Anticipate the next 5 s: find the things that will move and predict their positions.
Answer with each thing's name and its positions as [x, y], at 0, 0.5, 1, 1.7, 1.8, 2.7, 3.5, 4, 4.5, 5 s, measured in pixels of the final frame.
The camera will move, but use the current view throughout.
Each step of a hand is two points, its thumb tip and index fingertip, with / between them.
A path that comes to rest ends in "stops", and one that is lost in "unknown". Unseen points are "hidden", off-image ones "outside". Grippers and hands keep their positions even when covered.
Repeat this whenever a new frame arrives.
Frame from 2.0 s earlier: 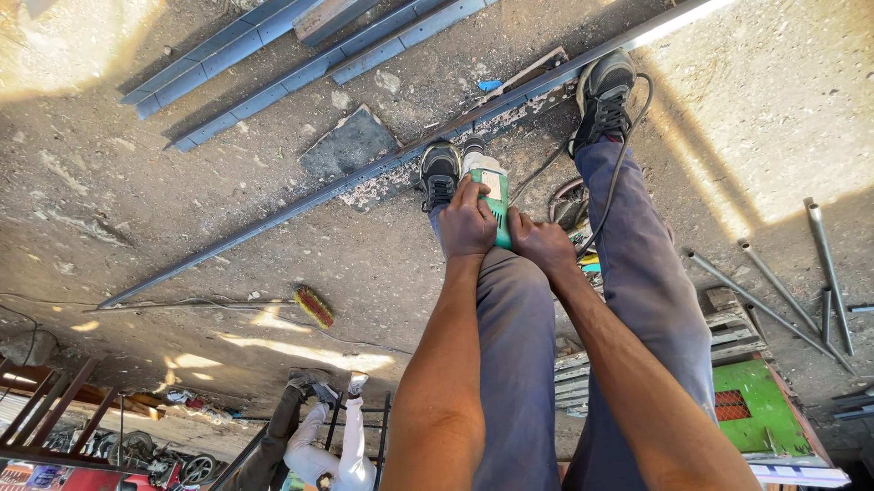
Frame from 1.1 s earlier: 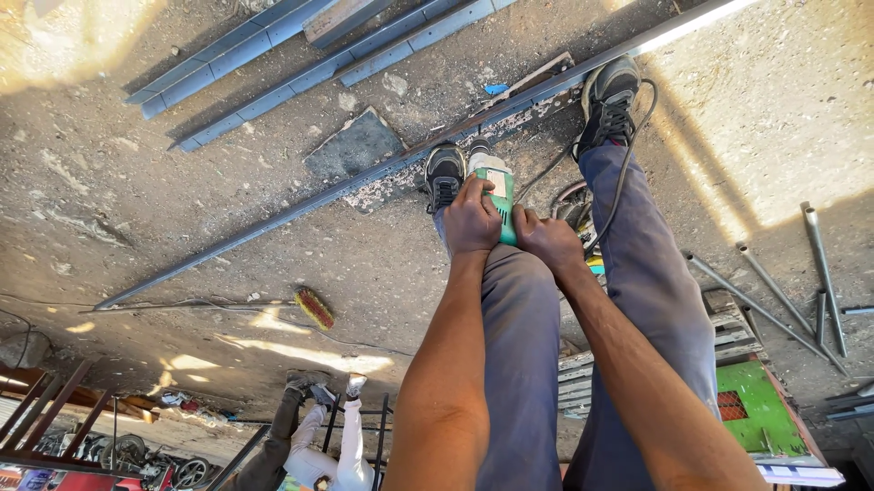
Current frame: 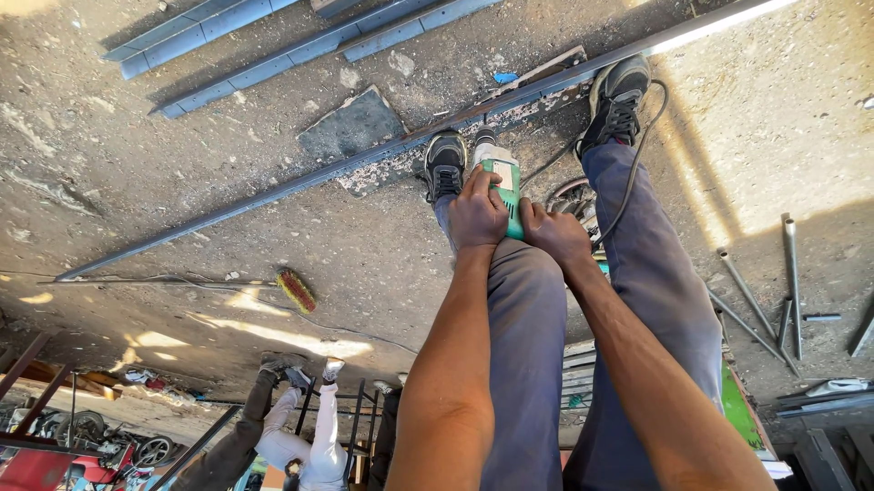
green electric drill: [501, 187] [499, 187] [501, 186] [502, 183] [501, 183] [500, 185] [496, 193] [497, 195] [538, 234] [570, 211]
left hand: [489, 189]/[498, 181] [488, 189]/[496, 182] [500, 191]/[501, 184] [498, 187]/[505, 185] [497, 188]/[504, 185] [493, 187]/[503, 185] [490, 191]/[497, 189] [485, 191]/[492, 187] [534, 223]/[515, 208] [592, 189]/[541, 182]
right hand: [533, 227]/[528, 211] [535, 229]/[528, 215] [533, 229]/[528, 213] [536, 225]/[527, 202] [536, 223]/[526, 200] [534, 224]/[526, 212] [534, 227]/[526, 225] [532, 229]/[523, 217] [559, 291]/[564, 245] [586, 267]/[599, 223]

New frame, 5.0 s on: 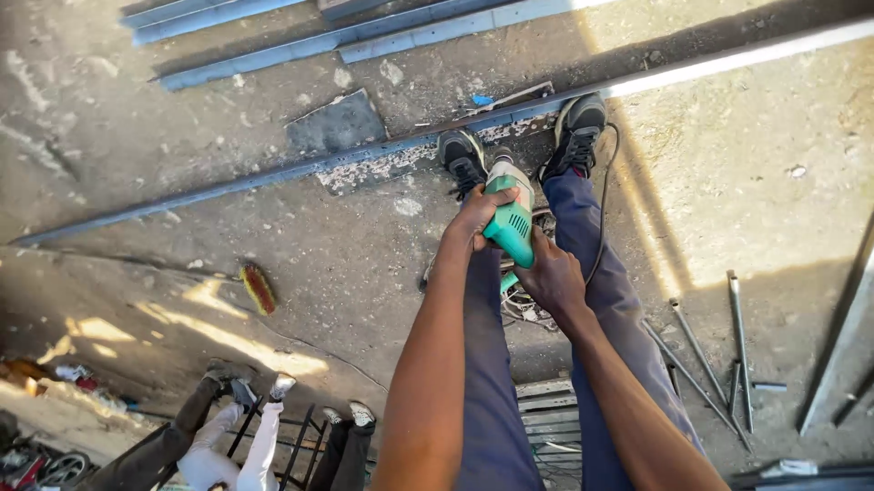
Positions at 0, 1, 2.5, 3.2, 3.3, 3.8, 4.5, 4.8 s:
green electric drill: [509, 211] [499, 187] [501, 184] [500, 183] [498, 183] [485, 183] stops
left hand: [527, 187]/[490, 186] [508, 166]/[476, 160] [506, 162]/[476, 158] [506, 159]/[477, 157] [506, 158]/[475, 156] [462, 169]/[461, 168] [444, 202]/[462, 191] [445, 200]/[461, 192]
right hand: [518, 266]/[534, 226] [503, 233]/[519, 202] [506, 232]/[522, 198] [506, 231]/[521, 199] [504, 230]/[520, 199] [495, 236]/[511, 199] [519, 237]/[513, 199] [520, 235]/[510, 197]

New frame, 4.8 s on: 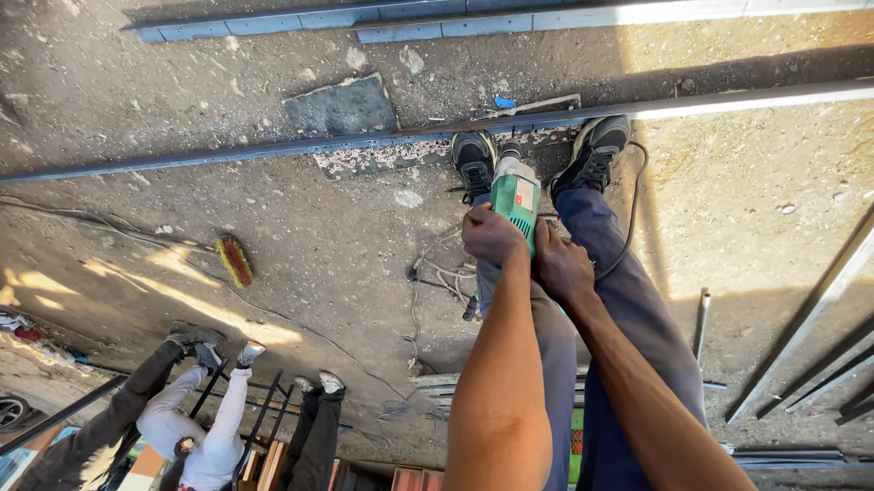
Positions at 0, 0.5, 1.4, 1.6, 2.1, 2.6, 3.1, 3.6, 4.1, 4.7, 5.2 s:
right hand: [542, 254]/[538, 216] [539, 252]/[538, 218] [526, 256]/[530, 219] [524, 257]/[528, 221] [531, 258]/[531, 225] [528, 255]/[530, 224] [534, 254]/[534, 224] stops

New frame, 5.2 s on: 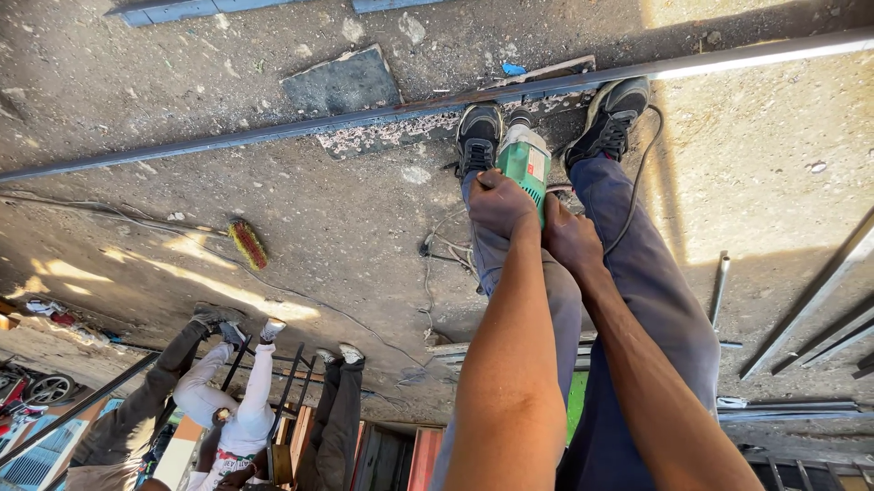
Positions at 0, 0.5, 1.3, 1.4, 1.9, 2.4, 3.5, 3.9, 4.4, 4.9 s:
green electric drill: [524, 168] [525, 167] [526, 166] [525, 166] [526, 166] [528, 166] [529, 168] [528, 170] [536, 186] [586, 202]
left hand: [481, 178]/[498, 172] [482, 177]/[498, 171] [482, 176]/[500, 168] [482, 177]/[498, 168] [481, 175]/[499, 168] [481, 175]/[499, 168] [482, 179]/[498, 171] [484, 179]/[500, 173] [502, 165]/[516, 161] [585, 164]/[557, 160]
right hand: [551, 228]/[549, 193] [551, 227]/[549, 193] [554, 224]/[552, 192] [555, 224]/[552, 192] [555, 222]/[553, 193] [556, 222]/[553, 192] [557, 219]/[554, 195] [564, 219]/[558, 202] [534, 244]/[561, 208] [581, 258]/[603, 221]

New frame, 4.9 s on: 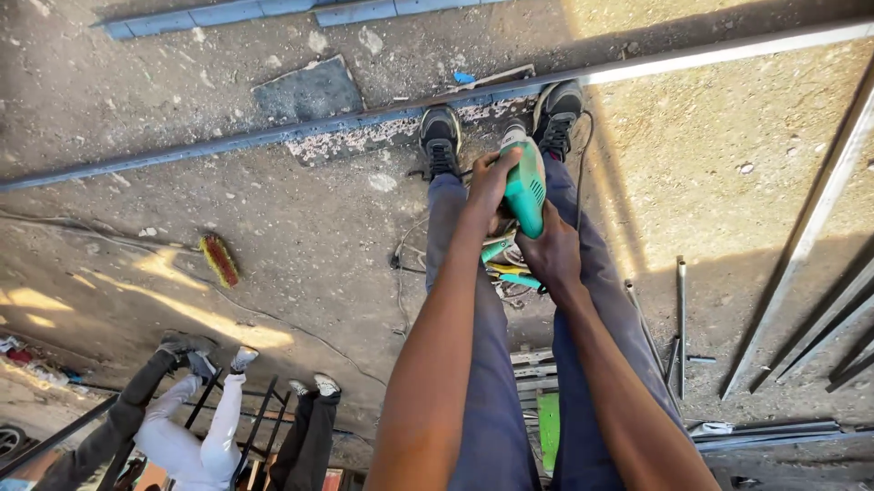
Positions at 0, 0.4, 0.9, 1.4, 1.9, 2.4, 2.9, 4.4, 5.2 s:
green electric drill: [524, 183] [521, 198] [473, 198] [529, 220] [577, 182] [584, 161] [582, 158] [584, 152] [565, 153]
left hand: [519, 145]/[499, 151] [539, 177]/[503, 166] [484, 171]/[454, 163] [541, 198]/[516, 194] [589, 155]/[549, 154] [595, 134]/[557, 131] [594, 134]/[557, 129] [601, 128]/[557, 126] [554, 135]/[534, 136]
right hand: [521, 233]/[539, 198] [521, 254]/[540, 216] [478, 250]/[499, 203] [533, 268]/[557, 224] [585, 232]/[612, 184] [591, 207]/[615, 160] [589, 207]/[613, 159] [591, 201]/[618, 154] [577, 210]/[588, 153]

